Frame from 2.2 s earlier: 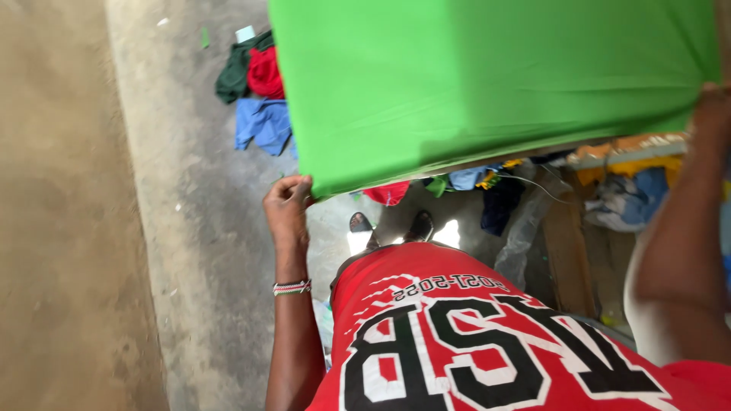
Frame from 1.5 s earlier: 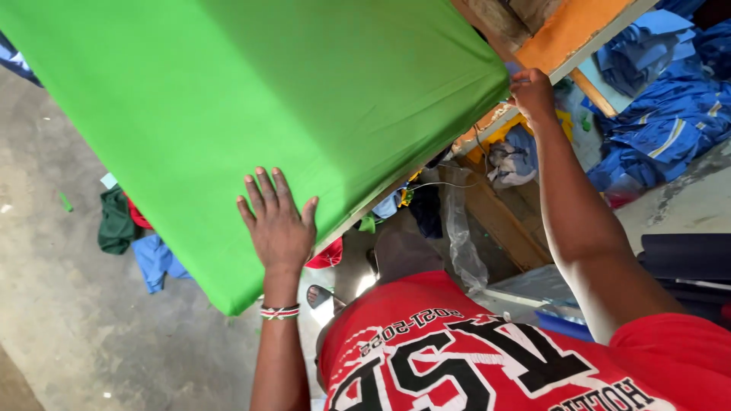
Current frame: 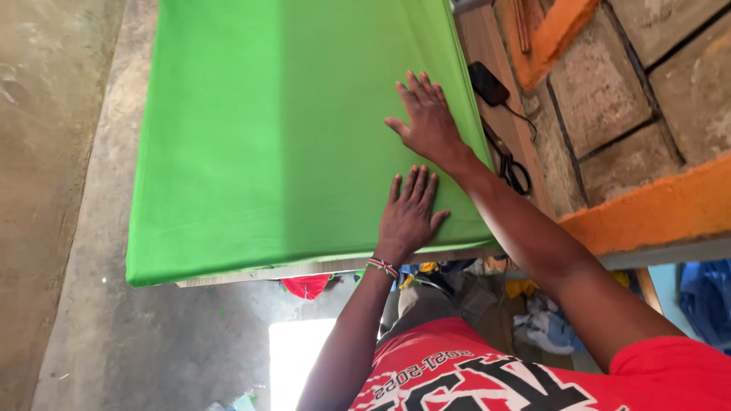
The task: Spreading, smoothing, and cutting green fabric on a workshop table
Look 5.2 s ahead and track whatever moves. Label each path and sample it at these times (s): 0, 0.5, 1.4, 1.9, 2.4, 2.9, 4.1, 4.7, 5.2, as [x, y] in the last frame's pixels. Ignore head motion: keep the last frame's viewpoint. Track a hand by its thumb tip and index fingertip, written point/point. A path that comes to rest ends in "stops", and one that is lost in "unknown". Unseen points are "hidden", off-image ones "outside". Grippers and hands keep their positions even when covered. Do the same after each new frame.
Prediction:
green fabric sheet: [303, 137] [303, 137] [404, 177] [409, 201] [401, 223] [405, 219] [404, 199] [399, 191] [395, 181]
black-handled scissors: [506, 163] [508, 163] [510, 163] [541, 189] [651, 194] [585, 219] [557, 227] [522, 227] [482, 230]
left hand: [448, 212]/[435, 175] [457, 213]/[443, 175] [468, 238]/[469, 238] [498, 244]/[499, 234] [492, 254]/[495, 240] [506, 248]/[507, 244] [515, 237]/[509, 236] stops
right hand: [387, 121]/[399, 83] [436, 89]/[453, 62] [510, 179]/[519, 167] [549, 197]/[562, 199] [672, 216]/[707, 188] [633, 225]/[645, 222] [611, 248]/[610, 235] [568, 243]/[571, 233] [527, 243]/[539, 238]

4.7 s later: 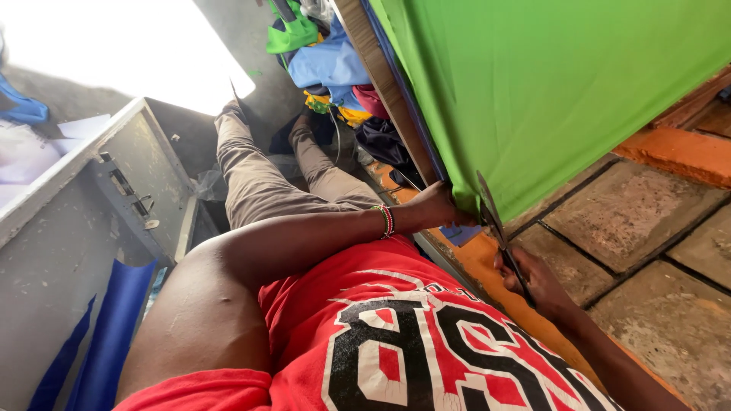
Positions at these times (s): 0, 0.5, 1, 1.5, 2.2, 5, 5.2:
green fabric sheet: [537, 80] [550, 60] [568, 30] [579, 1] outside outside outside
black-handled scissors: [501, 236] [495, 208] [488, 184] [484, 159] [471, 87] outside outside
narrow green fabric strip: hidden hidden hidden hidden hidden outside [315, 14]
left hand: [476, 226]/[462, 223] [473, 221]/[465, 217] [467, 223]/[464, 219] [479, 220]/[469, 215] [492, 230]/[485, 228] [481, 203]/[473, 202] [412, 175]/[407, 175]
right hand: [501, 280]/[498, 268] [491, 253]/[494, 255] [481, 229]/[493, 239] [484, 203]/[483, 207] [473, 144]/[483, 161] outside outside

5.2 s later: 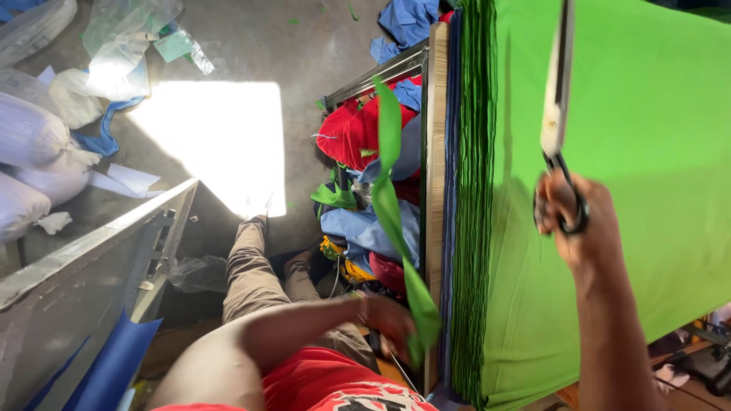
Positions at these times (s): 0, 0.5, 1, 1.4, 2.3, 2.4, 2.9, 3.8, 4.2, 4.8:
black-handled scissors: [554, 143] [581, 386] [517, 405] [507, 399] hidden hidden hidden hidden hidden hidden
narrow green fabric strip: [392, 217] [335, 184] [291, 137] stops
green fabric sheet: hidden hidden [524, 181] [541, 192] [687, 33] outside outside outside outside outside
left hand: [407, 353]/[402, 351] [382, 214]/[382, 201] [413, 238]/[415, 233] [424, 249]/[416, 239] [586, 111]/[539, 124] [598, 31]/[547, 68] outside outside outside outside
right hand: [555, 185]/[541, 202] [557, 390]/[550, 390] [494, 393]/outside [486, 388]/[475, 396] [530, 150]/[510, 128] [560, 98]/[539, 75] outside outside outside outside

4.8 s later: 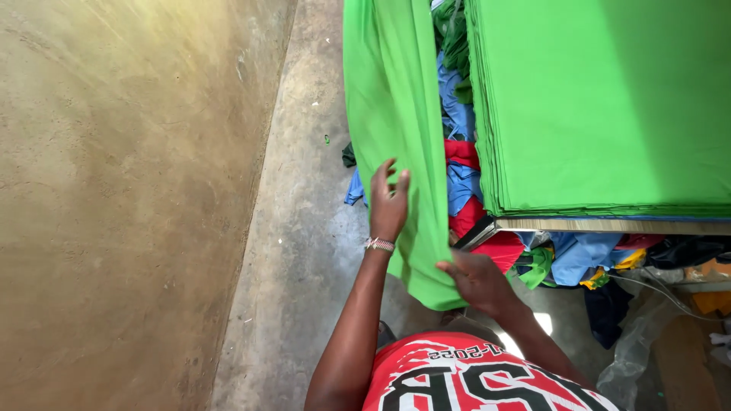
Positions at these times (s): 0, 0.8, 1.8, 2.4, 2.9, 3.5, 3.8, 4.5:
green fabric sheet: [402, 143] [432, 111] [401, 151] [395, 186] [389, 187] [447, 138] [444, 163] [426, 190]
left hand: [407, 174]/[396, 162] [450, 220]/[439, 217] [393, 241]/[392, 231] [399, 286]/[399, 274] [319, 276]/[322, 278] [437, 280]/[440, 287] [431, 279]/[438, 282] [424, 275]/[433, 276]
right hand: [440, 265]/[451, 274] [474, 264]/[477, 268] [459, 266]/[455, 258] [458, 287]/[457, 291] [478, 281]/[481, 279] [459, 296]/[459, 297] [462, 297]/[459, 297] [441, 290]/[438, 288]

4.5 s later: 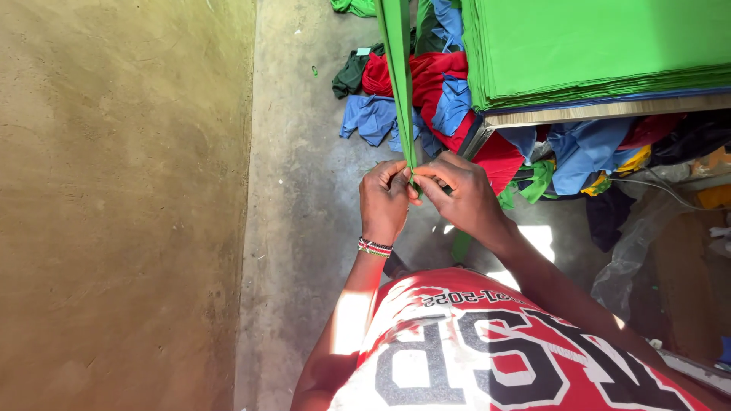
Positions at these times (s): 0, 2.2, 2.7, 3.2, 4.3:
green fabric sheet: [399, 74] [340, 10] [172, 22] [228, 7] outside
left hand: [405, 168]/[415, 168] outside unknown
right hand: [420, 177]/[417, 174] [405, 175]/[384, 196] [407, 193]/[416, 190] [508, 89]/[515, 94] outside

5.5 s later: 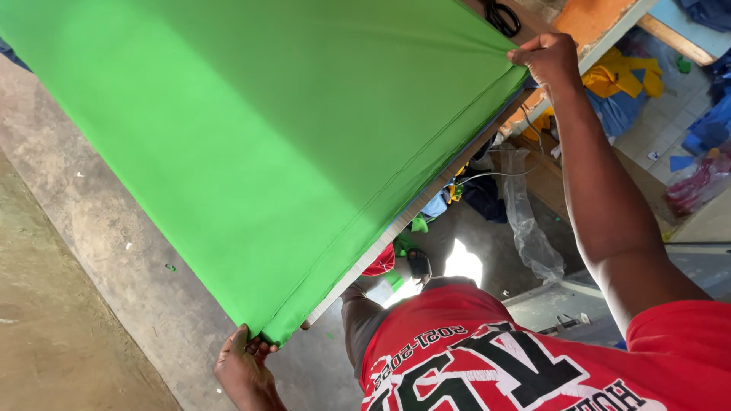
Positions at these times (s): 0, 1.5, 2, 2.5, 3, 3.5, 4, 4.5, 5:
green fabric sheet: [268, 131] [295, 163] [290, 158] [291, 144] [292, 117] stops
left hand: [244, 328]/[246, 331] [267, 337]/[268, 342] [266, 335]/[270, 337] [274, 221]/[235, 215] [353, 203]/[318, 177] [356, 204]/[321, 178] [358, 206]/[321, 180] [290, 226]/[250, 214] [268, 250]/[224, 252]

